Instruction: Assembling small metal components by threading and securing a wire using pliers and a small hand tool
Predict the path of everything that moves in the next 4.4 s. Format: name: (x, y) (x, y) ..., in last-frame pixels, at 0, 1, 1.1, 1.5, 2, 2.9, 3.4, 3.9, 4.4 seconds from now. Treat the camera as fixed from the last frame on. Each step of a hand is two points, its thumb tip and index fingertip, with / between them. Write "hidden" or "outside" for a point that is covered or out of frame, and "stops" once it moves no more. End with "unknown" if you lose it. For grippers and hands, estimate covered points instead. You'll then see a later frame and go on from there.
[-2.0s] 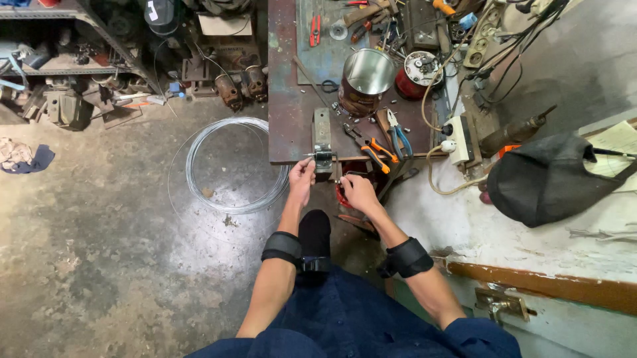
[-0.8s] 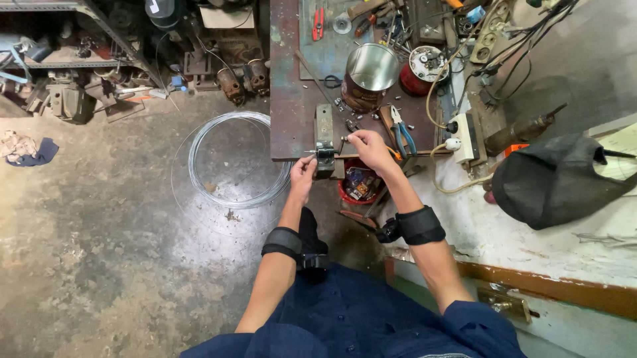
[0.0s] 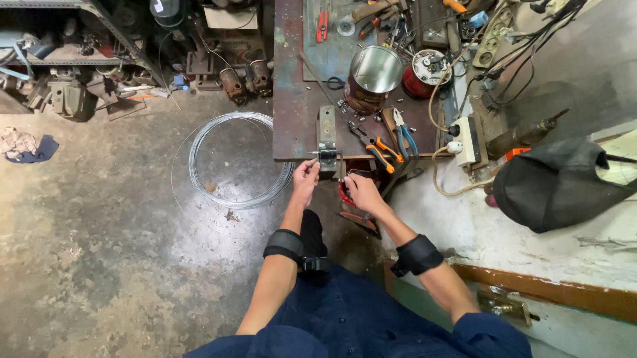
metal crank handle of winding jig: (340, 170) (341, 167) (342, 170) (348, 143) (343, 148) (347, 170) (341, 171) (342, 169) (346, 156)
right hand: (346, 179)/(348, 181) (346, 176)/(349, 176) (348, 181)/(348, 180) (356, 137)/(356, 133) (347, 141)/(347, 140) (353, 178)/(352, 180) (348, 178)/(348, 180) (349, 176)/(349, 179) (356, 157)/(353, 158)

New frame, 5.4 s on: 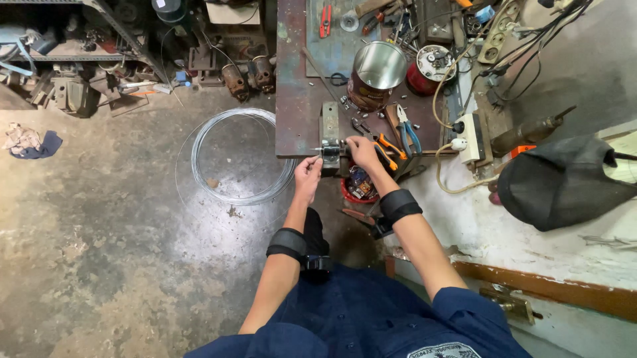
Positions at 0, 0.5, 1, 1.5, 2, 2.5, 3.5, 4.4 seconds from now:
metal crank handle of winding jig: (344, 146) (347, 163) (346, 136) (346, 147) (348, 156) (342, 140) (344, 132) (348, 144)
right hand: (348, 139)/(348, 138) (355, 173)/(354, 171) (354, 125)/(353, 124) (347, 143)/(348, 141) (357, 163)/(357, 157) (344, 137)/(344, 132) (349, 119)/(350, 118) (357, 139)/(355, 139)

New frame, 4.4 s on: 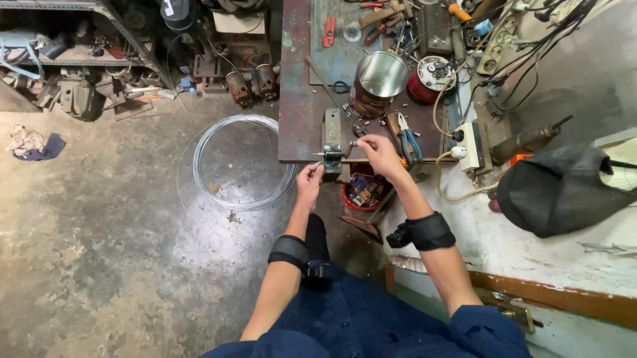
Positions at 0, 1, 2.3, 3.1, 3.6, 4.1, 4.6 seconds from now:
metal crank handle of winding jig: (349, 149) (348, 158) (350, 151) (347, 170) (347, 138) (344, 170) (351, 155)
right hand: (359, 144)/(357, 144) (357, 161)/(356, 157) (359, 148)/(357, 151) (353, 179)/(353, 182) (353, 125)/(353, 123) (348, 175)/(350, 179) (360, 149)/(361, 157)

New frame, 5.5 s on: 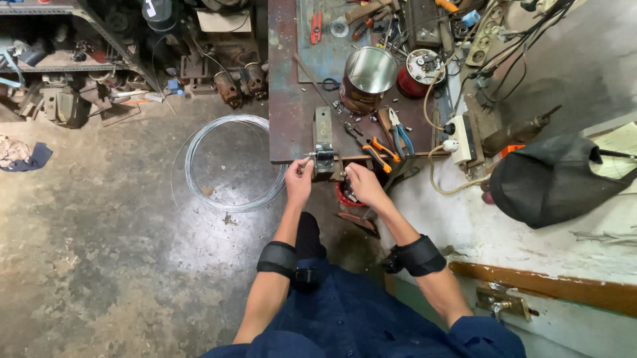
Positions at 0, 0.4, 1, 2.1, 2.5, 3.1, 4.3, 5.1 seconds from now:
metal crank handle of winding jig: (340, 167) (337, 170) (337, 153) hidden hidden hidden hidden hidden
thin silver wire strand: (307, 161) (305, 158) (308, 156) (331, 133) (332, 134) (319, 119) (330, 114) (333, 114)
orange and black pliers: (371, 148) (371, 148) (371, 148) (371, 148) (374, 142) (378, 140) (369, 132) (364, 127)
left hand: (312, 162)/(313, 160) (312, 161)/(305, 150) (313, 157)/(312, 150) (341, 131)/(333, 124) (342, 133)/(331, 133) (319, 121)/(318, 117) (328, 124)/(330, 114) (329, 125)/(331, 116)
right hand: (348, 168)/(349, 173) (341, 174)/(341, 180) (336, 147)/(340, 149) (336, 148)/(342, 148) (368, 159)/(373, 159) (372, 171)/(376, 172) (378, 157)/(377, 146) (364, 161)/(362, 152)

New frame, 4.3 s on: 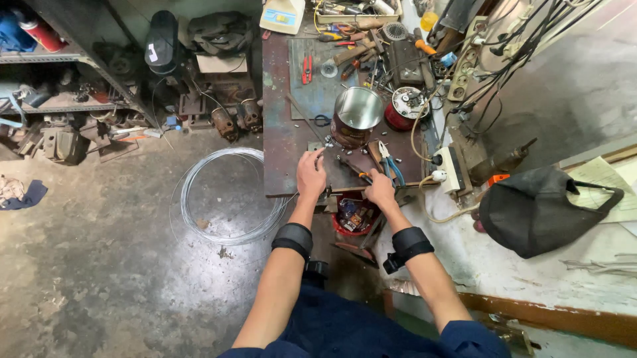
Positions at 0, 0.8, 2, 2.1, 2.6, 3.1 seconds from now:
orange and black pliers: (360, 173) (352, 176) (341, 186) (340, 186) (344, 179) (347, 176)
right hand: (371, 187)/(370, 176) (358, 193)/(355, 183) (346, 191)/(342, 177) (346, 192)/(342, 177) (341, 185)/(346, 180) (348, 184)/(357, 175)

